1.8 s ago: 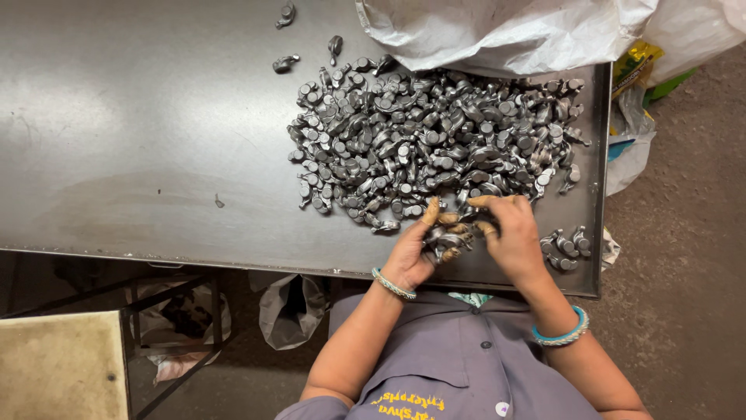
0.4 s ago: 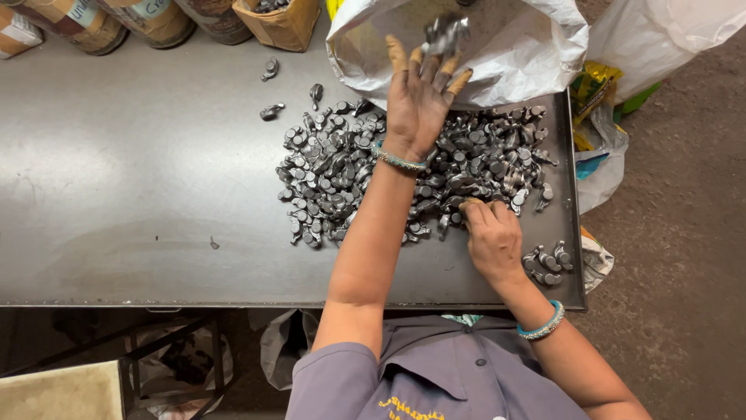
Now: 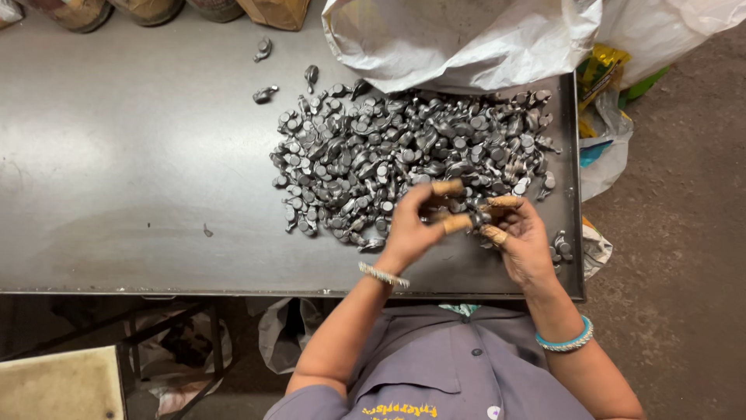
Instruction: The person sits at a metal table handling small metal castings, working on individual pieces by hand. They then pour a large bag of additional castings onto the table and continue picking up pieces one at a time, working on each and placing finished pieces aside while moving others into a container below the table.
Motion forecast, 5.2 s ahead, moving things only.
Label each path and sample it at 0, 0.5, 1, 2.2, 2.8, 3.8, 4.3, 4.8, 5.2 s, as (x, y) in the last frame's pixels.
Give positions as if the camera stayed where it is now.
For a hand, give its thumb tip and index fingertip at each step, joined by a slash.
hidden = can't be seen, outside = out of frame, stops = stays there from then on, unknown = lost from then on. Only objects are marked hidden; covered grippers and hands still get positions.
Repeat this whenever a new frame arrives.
handful of metal castings: hidden hidden (423, 257) (427, 250) (436, 249) (436, 260) (421, 256) (422, 254) (431, 259)
small metal casting: (479, 218) (467, 248) hidden hidden hidden hidden hidden hidden hidden
small metal casting: hidden hidden (501, 257) (497, 241) hidden hidden hidden hidden hidden
small metal casting: hidden hidden hidden hidden hidden hidden (471, 231) (477, 241) (485, 246)
left hand: (464, 224)/(456, 187) (449, 245)/(450, 238) (429, 229)/(440, 236) (440, 242)/(446, 233) (452, 238)/(457, 228) (422, 223)/(447, 235) (417, 225)/(430, 233) (418, 225)/(430, 233) (431, 232)/(443, 237)
right hand: (486, 228)/(496, 205) (480, 250)/(477, 236) (491, 258)/(509, 237) (511, 251)/(491, 235) (487, 241)/(487, 222) (460, 249)/(461, 226) (458, 238)/(467, 220) (474, 253)/(479, 231) (486, 254)/(489, 234)

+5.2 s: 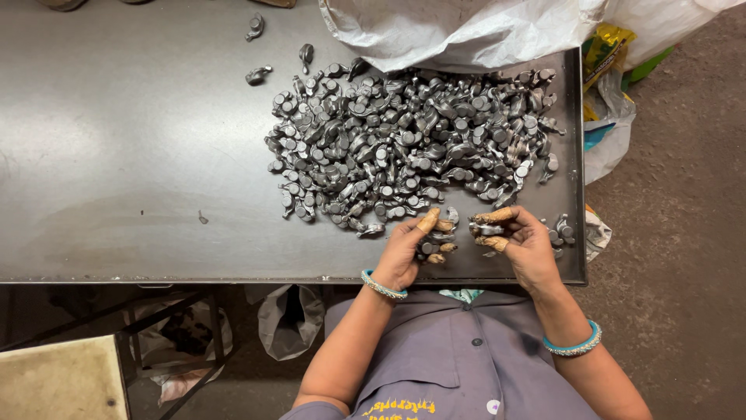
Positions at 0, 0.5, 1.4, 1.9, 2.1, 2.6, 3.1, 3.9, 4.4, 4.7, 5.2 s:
handful of metal castings: (431, 244) (433, 242) (251, 359) (234, 341) (238, 312) (419, 247) (284, 338) (251, 360) (376, 273) (434, 254) (385, 246)
small metal casting: (486, 230) (473, 235) (263, 346) hidden hidden hidden hidden hidden hidden hidden hidden
small metal casting: (452, 216) (452, 216) (452, 231) (470, 222) (473, 223) (443, 237) (291, 324) hidden hidden hidden hidden
small metal casting: hidden hidden hidden hidden hidden hidden (429, 196) (445, 228) (471, 225) (449, 233) hidden
left hand: (431, 217)/(443, 222) (460, 238)/(456, 230) (257, 340)/(256, 337) (222, 312)/(226, 309) (230, 294)/(238, 289) (441, 249)/(437, 231) (300, 312)/(293, 316) (256, 328)/(257, 333) (384, 245)/(392, 250) (423, 223)/(441, 231) (405, 238)/(391, 231)
right hand: (486, 238)/(490, 218) (483, 244)/(480, 216) (452, 245)/(458, 224) (488, 222)/(474, 218) (486, 221)/(469, 218) (459, 238)/(450, 232) (426, 212)/(420, 198) (446, 240)/(445, 218) (484, 223)/(472, 224) (458, 228)/(453, 218) (453, 230)/(448, 205)

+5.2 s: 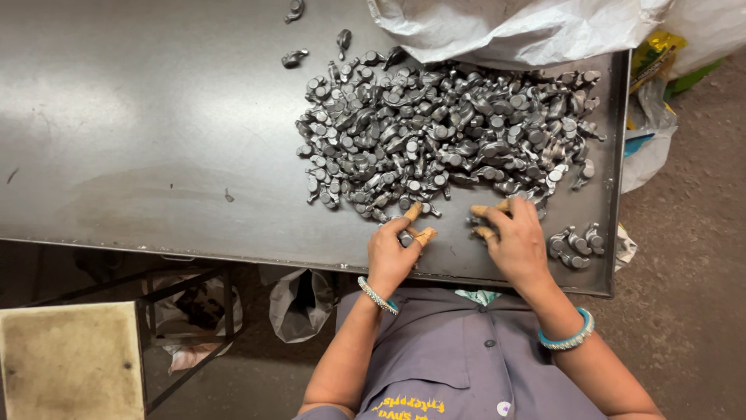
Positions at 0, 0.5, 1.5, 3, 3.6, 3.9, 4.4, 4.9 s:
handful of metal castings: (407, 239) (442, 246) (440, 249) (454, 235) hidden hidden hidden (450, 243)
small metal casting: (478, 219) (501, 224) hidden hidden hidden hidden hidden hidden
small metal casting: (428, 209) (467, 224) (490, 237) hidden hidden hidden hidden hidden
small metal casting: hidden hidden hidden hidden hidden (473, 226) (463, 247) (483, 239)
left hand: (428, 233)/(413, 225) (466, 245)/(454, 235) (443, 230)/(457, 223) (470, 224)/(472, 222) (464, 201)/(454, 160) (467, 235)/(462, 213) (448, 241)/(442, 222) (473, 243)/(472, 227)
right hand: (477, 229)/(475, 204) (507, 233)/(508, 215) (497, 241)/(494, 222) (505, 229)/(498, 220) (484, 190)/(485, 158) (483, 240)/(480, 216) (478, 254)/(466, 236) (492, 253)/(496, 225)

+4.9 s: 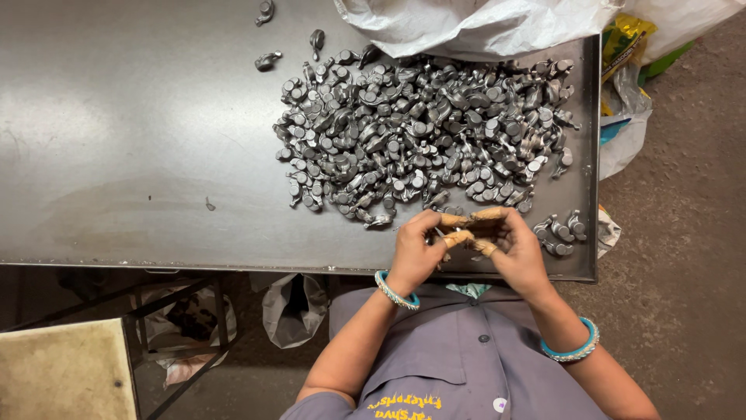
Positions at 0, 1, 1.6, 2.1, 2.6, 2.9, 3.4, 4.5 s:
handful of metal castings: (436, 237) (411, 230) (433, 240) (419, 237) (417, 232) (428, 238) (424, 247) (447, 38)
small metal casting: hidden (466, 228) (484, 222) (432, 223) hidden hidden hidden hidden
small metal casting: (452, 210) (452, 210) (452, 210) (450, 215) (499, 222) (504, 223) hidden hidden
small metal casting: (437, 199) (437, 199) (437, 199) (437, 199) (439, 200) (450, 212) (456, 215) hidden
left hand: (459, 235)/(457, 219) (402, 201)/(415, 206) (436, 216)/(448, 216) (426, 216)/(430, 205) (444, 240)/(432, 209) (456, 248)/(451, 209) (424, 211)/(441, 220) (402, 21)/(448, 14)
right hand: (478, 244)/(481, 216) (459, 233)/(462, 218) (502, 220)/(494, 211) (451, 228)/(450, 204) (511, 225)/(494, 213) (514, 225)/(496, 217) (472, 221)/(457, 200) (480, 225)/(474, 209)

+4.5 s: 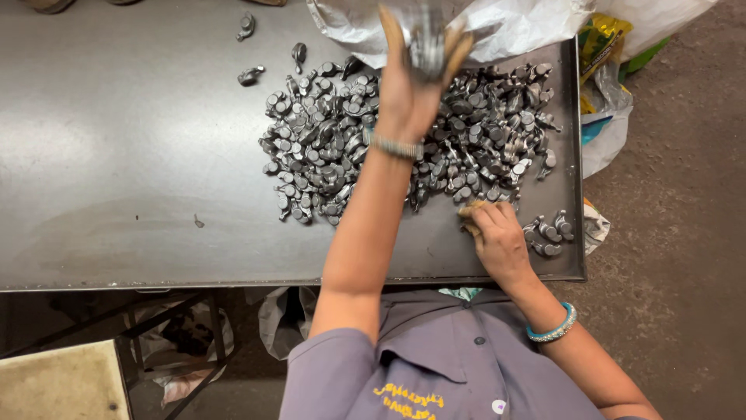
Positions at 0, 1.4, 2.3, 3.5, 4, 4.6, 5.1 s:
small metal casting: (469, 216) (464, 233) hidden hidden hidden hidden hidden
small metal casting: hidden hidden hidden (446, 246) (477, 243) (487, 239) (377, 263)
left hand: (382, 32)/(426, 23) (445, 237)/(452, 238) (419, 226)/(403, 195) (405, 212)/(415, 215) (404, 217)/(413, 219) (433, 228)/(437, 222) (392, 268)/(390, 262)
right hand: (470, 228)/(463, 213) (482, 226)/(477, 224) (454, 205)/(452, 183) (452, 260)/(448, 236) (458, 255)/(472, 234) (503, 239)/(484, 231) (465, 248)/(476, 222)

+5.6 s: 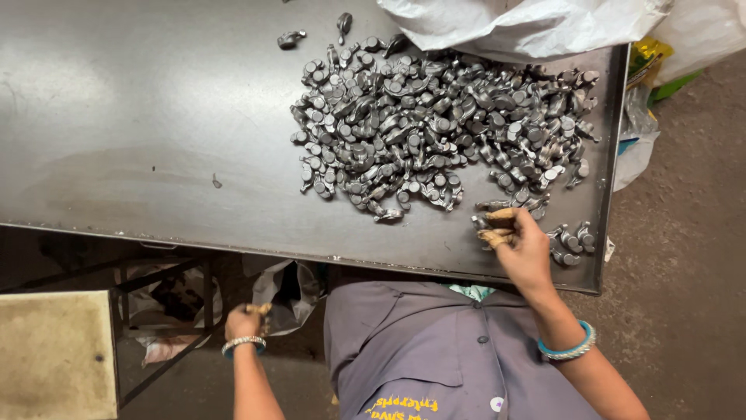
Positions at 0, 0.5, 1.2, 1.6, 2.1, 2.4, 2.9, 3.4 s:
small metal casting: (484, 223) (488, 227) (450, 227) (491, 132) (356, 172) (200, 264) hidden hidden
small metal casting: hidden hidden (490, 208) (495, 202) (487, 212) (490, 202) (495, 208) (473, 232)
left hand: (266, 301)/(261, 303) (259, 282)/(261, 280) (465, 233)/(465, 231) (513, 141)/(501, 136) (386, 165)/(382, 169) (225, 244)/(217, 259) (239, 297)/(227, 293) (409, 208)/(427, 219)
right hand: (488, 235)/(494, 217) (498, 240)/(495, 221) (497, 241)/(513, 214) (487, 220)/(492, 198) (490, 217)/(489, 198) (493, 202)/(490, 188) (500, 197)/(500, 197) (487, 231)/(489, 226)

